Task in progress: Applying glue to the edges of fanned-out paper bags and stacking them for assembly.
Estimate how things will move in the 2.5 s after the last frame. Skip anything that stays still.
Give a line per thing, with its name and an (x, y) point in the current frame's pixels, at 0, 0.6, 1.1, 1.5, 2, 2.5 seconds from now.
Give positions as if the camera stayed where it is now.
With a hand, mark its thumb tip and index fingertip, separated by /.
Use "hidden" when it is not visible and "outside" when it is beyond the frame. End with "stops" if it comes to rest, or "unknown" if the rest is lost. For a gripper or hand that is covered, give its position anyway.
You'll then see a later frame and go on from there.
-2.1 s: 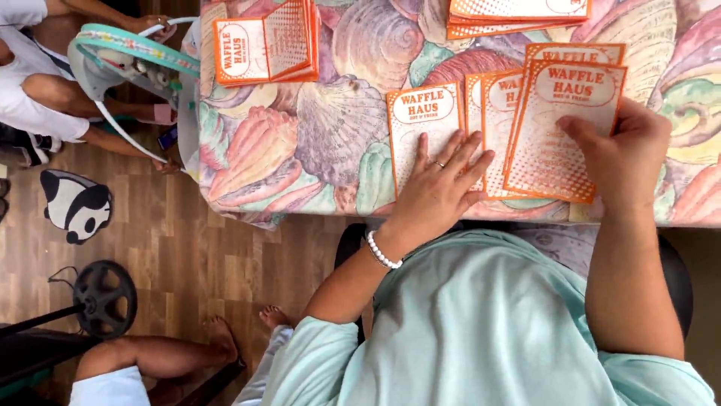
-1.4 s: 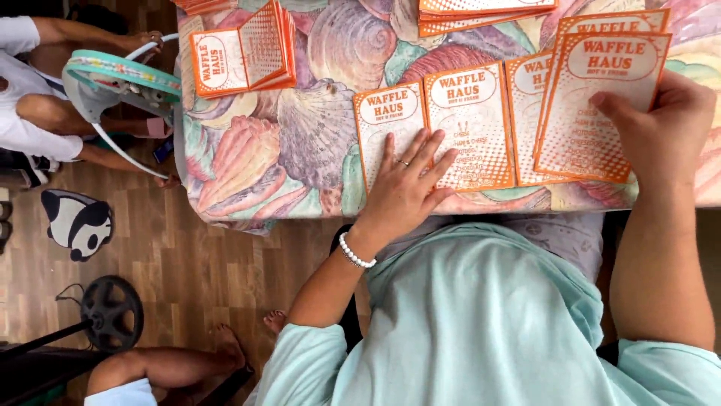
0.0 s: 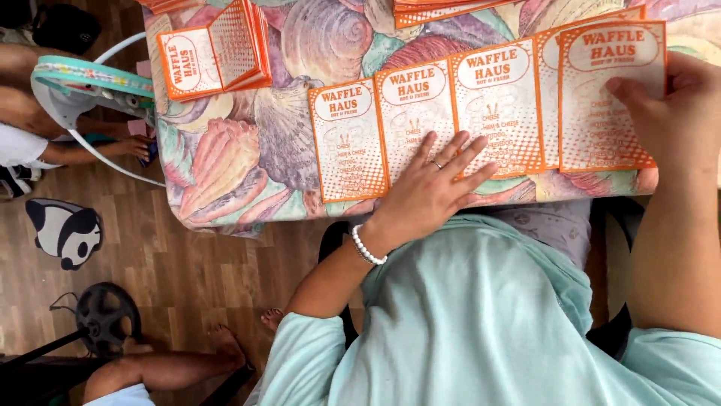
orange and white Waffle Haus paper bag: (611, 96) (695, 69) (688, 71) (685, 74) (716, 61) (716, 57)
left hand: (477, 198)/(496, 165) (552, 210)/(570, 164) (571, 220)/(591, 168) (595, 222)/(618, 163) (616, 181)/(649, 127) (576, 200)/(600, 152)
right hand: (616, 81)/(626, 80) (697, 47)/(710, 39) (693, 127)/outside outside (661, 133)/(659, 141) (680, 133)/(669, 130)

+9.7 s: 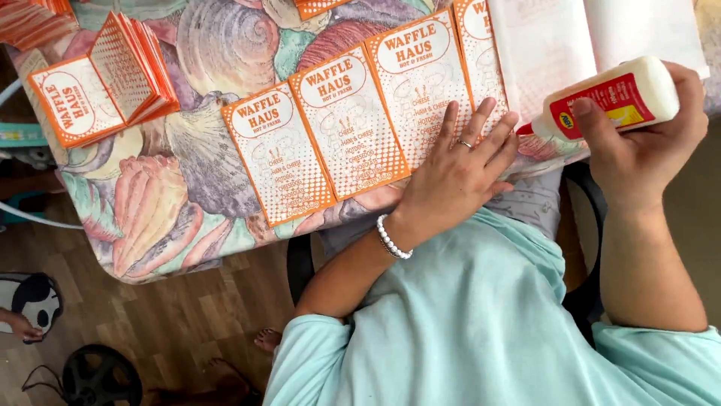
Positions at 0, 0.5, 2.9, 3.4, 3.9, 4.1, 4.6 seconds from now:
white glue bottle with red cap: (608, 101) (624, 101) hidden (616, 89) (612, 70) (611, 65) (603, 40)
right hand: (578, 99)/(635, 82) (594, 96)/(651, 82) unknown

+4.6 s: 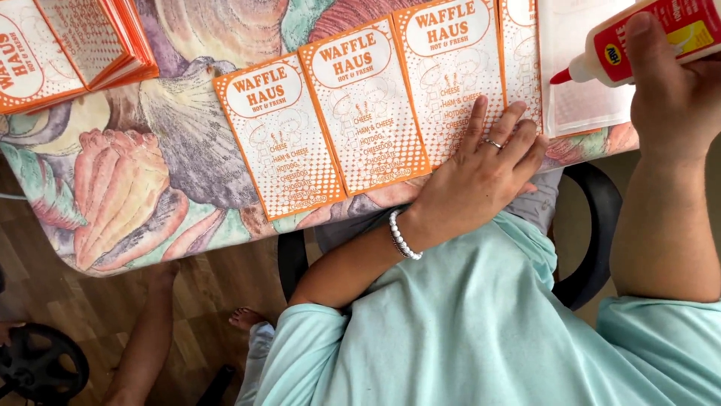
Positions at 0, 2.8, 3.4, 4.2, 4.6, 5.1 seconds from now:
orange and white Waffle Haus paper bag: (597, 34) (594, 40) outside (652, 184) (604, 158) (607, 164)
white glue bottle with red cap: (651, 41) outside outside stops
left hand: (530, 184)/(541, 138) outside outside (670, 206)/(668, 201) (584, 198)/(576, 151) (643, 182)/(632, 163)
right hand: (636, 22)/(665, 5) outside outside (710, 210)/outside (706, 168)/outside outside

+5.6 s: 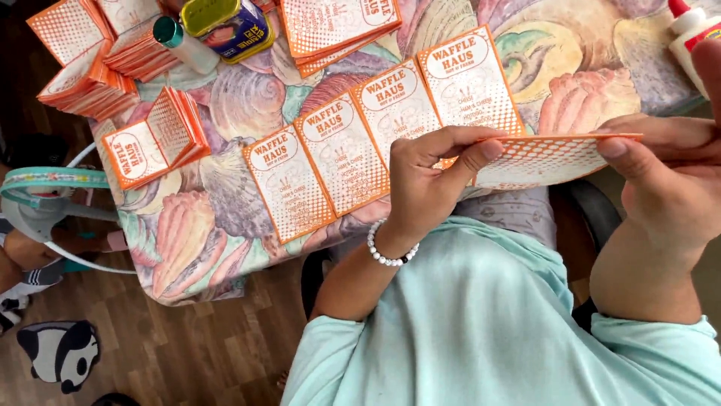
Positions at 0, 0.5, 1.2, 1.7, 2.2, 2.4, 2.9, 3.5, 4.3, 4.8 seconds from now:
orange and white Waffle Haus paper bag: (546, 158) (563, 161) (558, 141) (552, 141) (551, 139) (551, 140) (543, 142) (550, 174) (569, 153) (572, 138)
left hand: (495, 145)/(498, 135) (509, 124)/(510, 121) (517, 186)/(506, 130) (516, 189)/(505, 130) (514, 192)/(508, 129) (513, 192)/(508, 128) (518, 184)/(500, 136) (506, 166)/(495, 119) (479, 149)/(480, 143) (483, 132)/(482, 128)
right hand: (607, 138)/(696, 54) (598, 98)/(645, 41) (529, 117)/(523, 98) (559, 108)/(541, 85) (551, 114)/(533, 88) (552, 108)/(526, 89) unknown

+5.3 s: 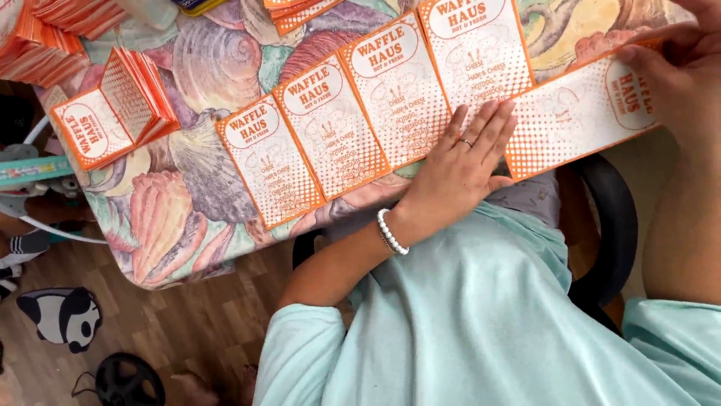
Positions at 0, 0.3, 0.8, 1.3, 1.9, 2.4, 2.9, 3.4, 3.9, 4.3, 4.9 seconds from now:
left hand: (516, 183)/(516, 117) (515, 186)/(518, 118) (517, 189)/(520, 125) (514, 199)/(521, 128) (512, 201)/(518, 126) stops
right hand: (622, 48)/outside (628, 47)/outside (626, 44)/(650, 17) (664, 24)/(663, 26) (540, 141)/(522, 101) (564, 116)/(542, 82) (651, 59)/(620, 44) (633, 80)/(602, 60) (656, 80)/(627, 43) (580, 107)/(553, 85) (682, 52)/(656, 32)

